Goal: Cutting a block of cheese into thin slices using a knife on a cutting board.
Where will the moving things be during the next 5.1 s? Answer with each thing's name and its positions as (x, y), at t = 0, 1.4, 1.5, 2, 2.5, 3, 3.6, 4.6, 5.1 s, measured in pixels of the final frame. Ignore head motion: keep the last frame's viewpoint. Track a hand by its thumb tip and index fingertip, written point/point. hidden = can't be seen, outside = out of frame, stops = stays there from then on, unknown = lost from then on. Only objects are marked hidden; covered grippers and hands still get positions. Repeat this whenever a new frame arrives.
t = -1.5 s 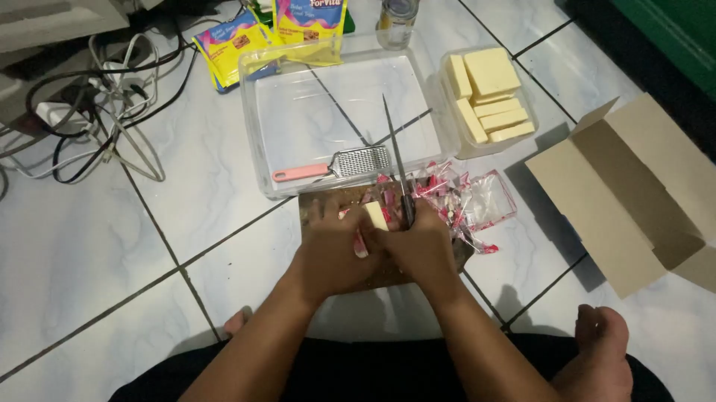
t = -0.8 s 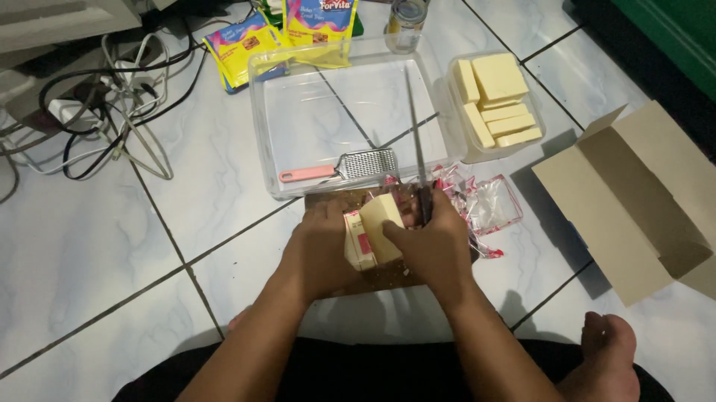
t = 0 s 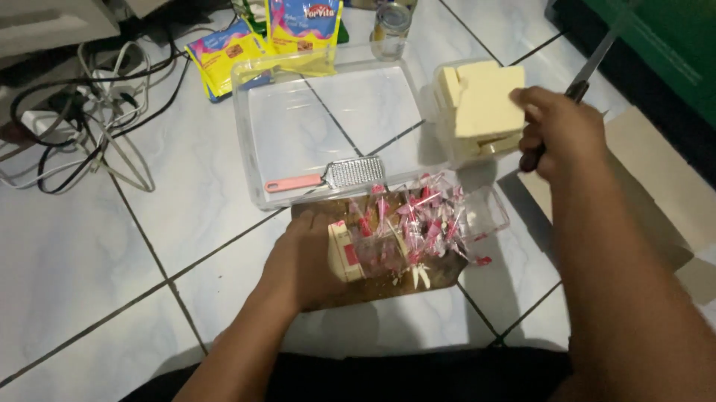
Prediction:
black-handled kitchen knife: (580, 83) (560, 25) (544, 50) (395, 263) (363, 290) (355, 291) (355, 290) stops
square cheese slice: (490, 102) (481, 81) stops
left hand: (378, 275)/(356, 236) (382, 277)/(353, 230) (380, 277)/(349, 227) (330, 276)/(324, 239) (318, 253)/(326, 263) (324, 247)/(324, 238) (325, 257)/(321, 235) (343, 256)/(325, 247) (345, 278)/(324, 241)
right hand: (516, 94)/(535, 103) (524, 46)/(532, 52) (520, 62)/(515, 70) (407, 304)/(395, 301) (366, 338)/(378, 293) (361, 333)/(361, 283) (358, 339)/(360, 286) stops

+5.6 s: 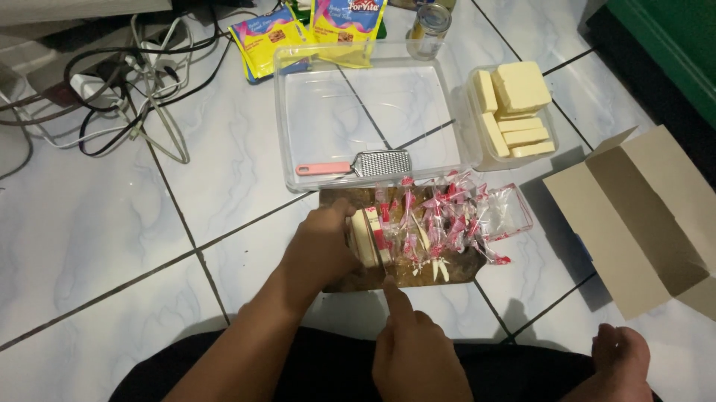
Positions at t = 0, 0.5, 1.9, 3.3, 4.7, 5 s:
black-handled kitchen knife: (381, 268) (381, 260) (370, 241) (368, 238) (369, 232) (368, 232)
left hand: (368, 256)/(353, 226) (356, 268)/(354, 224) (373, 256)/(358, 215) (353, 244)/(359, 233) (367, 242)/(357, 225) (352, 244)/(353, 222)
right hand: (387, 329)/(390, 278) (388, 315)/(380, 270) (378, 298)/(374, 258) (383, 291)/(369, 271) (377, 272)/(367, 262) (381, 282)/(369, 265)

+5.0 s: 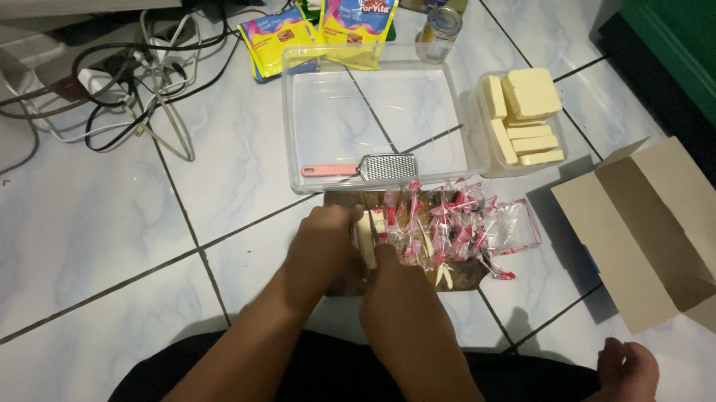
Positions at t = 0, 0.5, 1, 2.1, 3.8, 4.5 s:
black-handled kitchen knife: (375, 237) (376, 237) (380, 247) (371, 236) (384, 237) (387, 245)
left hand: (357, 247)/(358, 226) (363, 229)/(345, 237) (364, 265)/(353, 219) (360, 233)/(363, 233) (368, 257)/(361, 242) (364, 252)/(362, 220)
right hand: (387, 288)/(374, 271) (390, 294)/(374, 270) (541, 301)/(540, 302) (380, 289)/(368, 262) (564, 329)/(606, 340) (619, 337)/(632, 341)

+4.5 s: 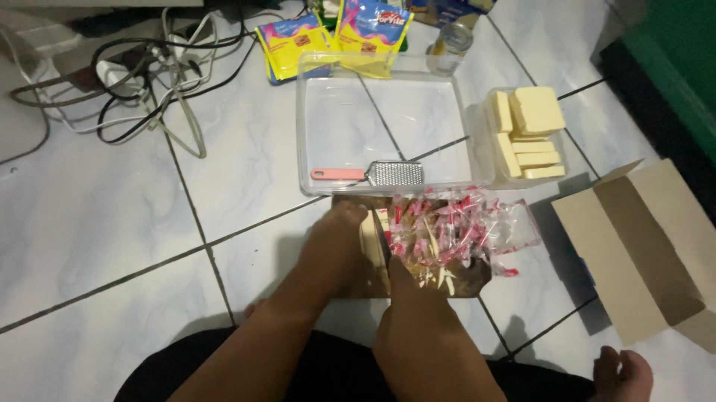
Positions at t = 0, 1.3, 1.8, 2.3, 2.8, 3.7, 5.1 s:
black-handled kitchen knife: (387, 250) (393, 256) (395, 257) (395, 260) (393, 263) (391, 263) (391, 278)
left hand: (373, 255)/(372, 224) (376, 262)/(379, 226) (377, 259)/(383, 227) (389, 244)/(379, 229) (391, 231)/(378, 238) (392, 238)/(379, 230) (388, 240)/(370, 238)
right hand: (610, 350)/(622, 354) (401, 311)/(398, 261) (405, 321)/(399, 263) (407, 333)/(405, 267) (403, 336)/(402, 266) (393, 345)/(398, 269) (388, 316)/(399, 294)

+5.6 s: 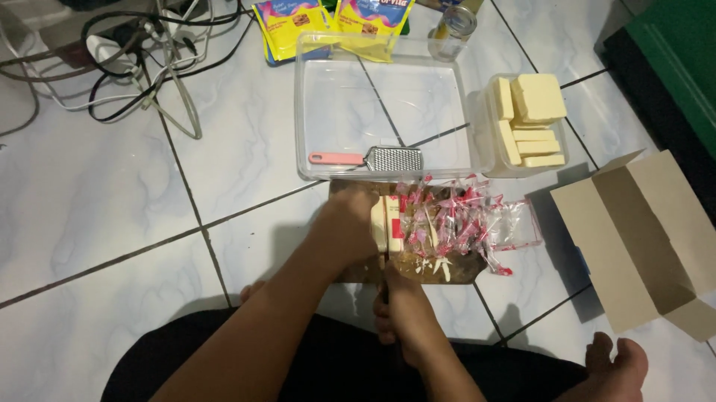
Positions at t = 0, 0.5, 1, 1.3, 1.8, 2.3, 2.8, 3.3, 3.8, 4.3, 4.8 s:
black-handled kitchen knife: (386, 257) (385, 256) (387, 259) (388, 261) (389, 265) (388, 261) (388, 259) (392, 260) (392, 263) (395, 271) (394, 273)
left hand: (387, 221)/(371, 224) (391, 228)/(375, 223) (389, 237)/(376, 221) (387, 240)/(378, 219) (397, 246)/(387, 226) (391, 242)/(378, 230) (395, 247)/(385, 231) (391, 259)/(384, 211) (389, 259)/(383, 227) (398, 252)/(398, 219) (400, 255)/(383, 231)
right hand: (391, 259)/(386, 292) (389, 256)/(390, 289) (392, 264)/(383, 300) (393, 269)/(383, 306) (393, 270)/(389, 310) (391, 266)/(387, 303) (390, 263)/(384, 297) (396, 269)/(387, 305) (397, 273)/(388, 310) (400, 286)/(395, 324) (400, 292)/(389, 324)

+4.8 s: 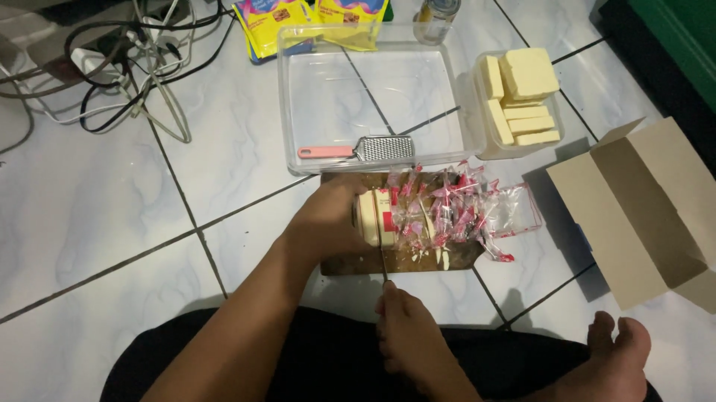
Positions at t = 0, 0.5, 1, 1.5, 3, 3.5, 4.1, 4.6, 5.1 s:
black-handled kitchen knife: (383, 262) (383, 255) (383, 254) (382, 258) (382, 248) (390, 264) (391, 247) (393, 248) (402, 263)
left hand: (385, 244)/(368, 220) (390, 250)/(377, 212) (387, 254)/(371, 206) (380, 255)/(370, 206) (386, 250)/(374, 199) (380, 236)/(374, 207) (397, 229)/(396, 207) (392, 233)/(391, 208) (387, 229)/(396, 203)
right hand: (389, 280)/(380, 313) (388, 256)/(379, 291) (385, 263)/(380, 295) (385, 265)/(379, 297) (385, 259)/(373, 286) (385, 303)/(388, 305) (401, 313)/(403, 257) (407, 308)/(411, 256) (420, 324)/(416, 271)

